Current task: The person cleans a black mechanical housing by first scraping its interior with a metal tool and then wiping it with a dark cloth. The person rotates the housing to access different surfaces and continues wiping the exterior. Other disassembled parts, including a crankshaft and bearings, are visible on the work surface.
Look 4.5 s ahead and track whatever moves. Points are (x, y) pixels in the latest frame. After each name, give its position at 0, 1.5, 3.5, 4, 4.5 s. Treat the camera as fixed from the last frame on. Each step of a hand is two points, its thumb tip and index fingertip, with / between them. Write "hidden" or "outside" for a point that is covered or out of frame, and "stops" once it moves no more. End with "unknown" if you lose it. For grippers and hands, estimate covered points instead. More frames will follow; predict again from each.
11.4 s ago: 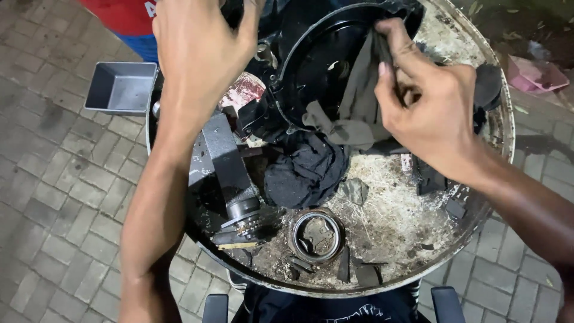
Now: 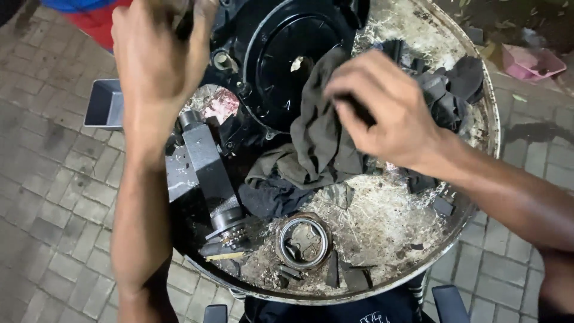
black mechanical housing: (274, 63) (250, 43) (236, 50) (235, 37) (239, 50)
dark olive-grey cloth: (318, 135) (409, 42) (313, 102) (277, 50) (287, 70)
left hand: outside/(169, 43) (200, 20)/(176, 54) (195, 26)/(185, 75) (201, 30)/(207, 66) (198, 31)/(191, 78)
right hand: (341, 98)/(333, 95) outside (292, 61)/(304, 55) (248, 71)/outside (265, 68)/(260, 16)

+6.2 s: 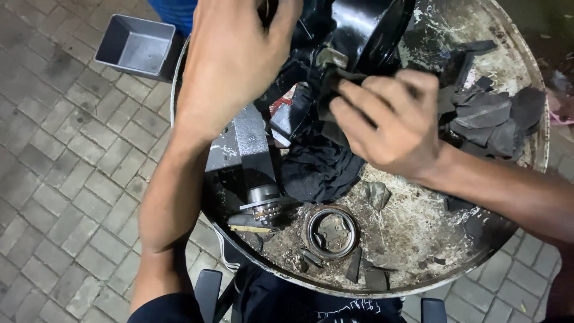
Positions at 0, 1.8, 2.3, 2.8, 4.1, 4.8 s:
black mechanical housing: hidden (343, 40) (337, 33) (333, 31) (340, 38) (337, 31)
dark olive-grey cloth: (339, 103) (400, 102) (364, 117) (379, 105) (353, 126) (415, 73)
right hand: (330, 102)/(335, 103) (415, 53)/(416, 39) (367, 105)/(367, 89) (389, 92)/(408, 75) (349, 102)/(351, 81) outside

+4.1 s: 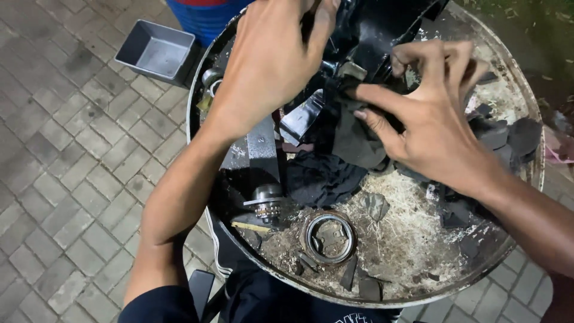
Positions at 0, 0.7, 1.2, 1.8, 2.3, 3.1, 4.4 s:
black mechanical housing: (354, 49) (351, 45) (353, 40) (347, 55) (369, 52) (331, 59) (326, 75)
dark olive-grey cloth: (359, 135) (420, 90) (372, 108) (373, 111) (376, 108) (381, 102) (385, 103)
left hand: outside/(317, 10) outside/(301, 16) (323, 1)/(306, 28) (330, 9)/(326, 13) outside/(305, 31) outside/(351, 4) outside
right hand: (357, 111)/(360, 93) (481, 17)/(476, 22) (381, 66)/(382, 52) (370, 75)/(384, 61) unknown

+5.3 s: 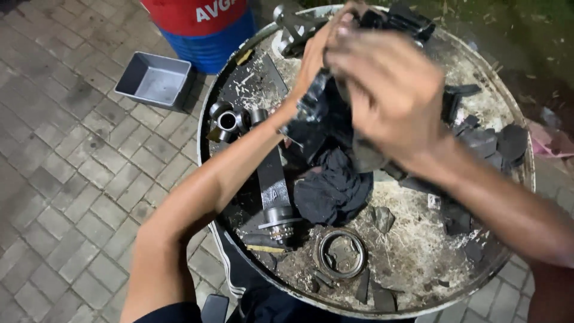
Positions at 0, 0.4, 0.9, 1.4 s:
black mechanical housing: (336, 94) (366, 61) (359, 60) (360, 73)
dark olive-grey cloth: (363, 144) (365, 148) (367, 154) hidden
left hand: (356, 31)/(363, 13) (342, 21)/outside (339, 23)/(360, 8) (341, 16)/outside
right hand: (343, 64)/(332, 61) (346, 97)/(315, 94) (342, 87)/(322, 89) (323, 137)/(307, 131)

